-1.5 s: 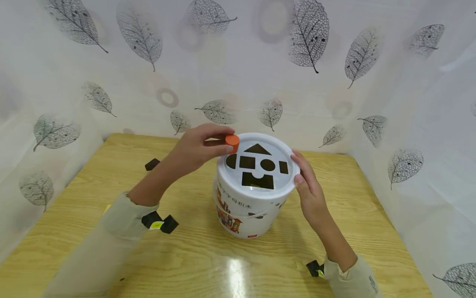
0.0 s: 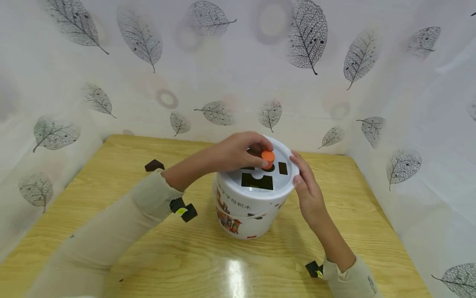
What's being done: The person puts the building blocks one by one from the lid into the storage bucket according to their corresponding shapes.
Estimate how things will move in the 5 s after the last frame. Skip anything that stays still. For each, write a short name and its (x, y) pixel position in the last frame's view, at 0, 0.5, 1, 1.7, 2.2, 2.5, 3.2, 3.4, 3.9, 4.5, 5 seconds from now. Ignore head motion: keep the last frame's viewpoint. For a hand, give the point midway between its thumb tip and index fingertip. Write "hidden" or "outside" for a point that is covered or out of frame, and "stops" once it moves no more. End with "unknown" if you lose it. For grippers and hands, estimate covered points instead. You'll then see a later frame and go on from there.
orange cylinder block: (268, 159) (260, 181) hidden hidden hidden hidden hidden hidden hidden hidden hidden
dark brown triangular block: (154, 166) (154, 166) (154, 166) (154, 166) (154, 166) (154, 166) (154, 166) (156, 163) (156, 164) (159, 161) (166, 154)
left hand: (270, 158) (272, 160) (250, 144) (180, 144) (159, 151) (156, 156) (157, 160) (157, 162) (157, 163) (160, 162) (165, 155)

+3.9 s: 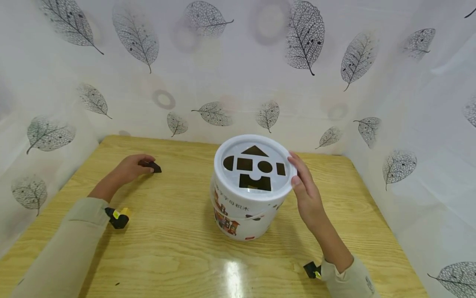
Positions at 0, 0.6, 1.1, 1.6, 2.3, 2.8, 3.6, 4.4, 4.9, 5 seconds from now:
dark brown triangular block: (152, 167) (155, 165) (162, 158) (176, 150) (210, 136) (236, 137) (259, 147) hidden hidden hidden
left hand: (154, 164) (156, 163) (162, 156) (176, 148) (211, 133) (237, 135) (260, 145) (261, 145) (235, 143) (224, 143)

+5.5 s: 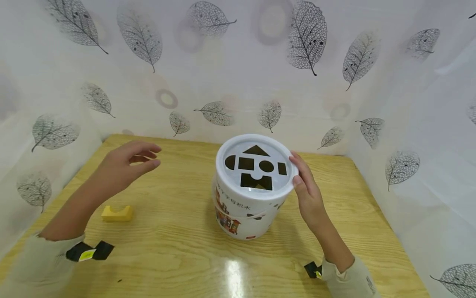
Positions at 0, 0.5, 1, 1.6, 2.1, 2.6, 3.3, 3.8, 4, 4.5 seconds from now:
yellow arch block: (117, 214) (117, 214) (117, 214) (117, 214) (117, 214) (118, 212) (140, 193) (163, 179) (172, 172) (206, 163)
left hand: (160, 156) (122, 185) (105, 205) (110, 211) (110, 211) (111, 209) (131, 190) (154, 176) (164, 169) (199, 159)

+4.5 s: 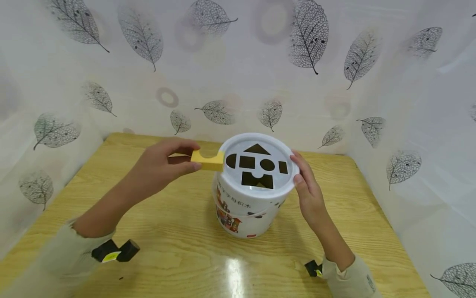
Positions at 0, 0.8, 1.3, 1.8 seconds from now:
yellow arch block: (207, 161) (255, 171) (261, 177) (261, 179)
left hand: (200, 158) (248, 168) (253, 176) (253, 178)

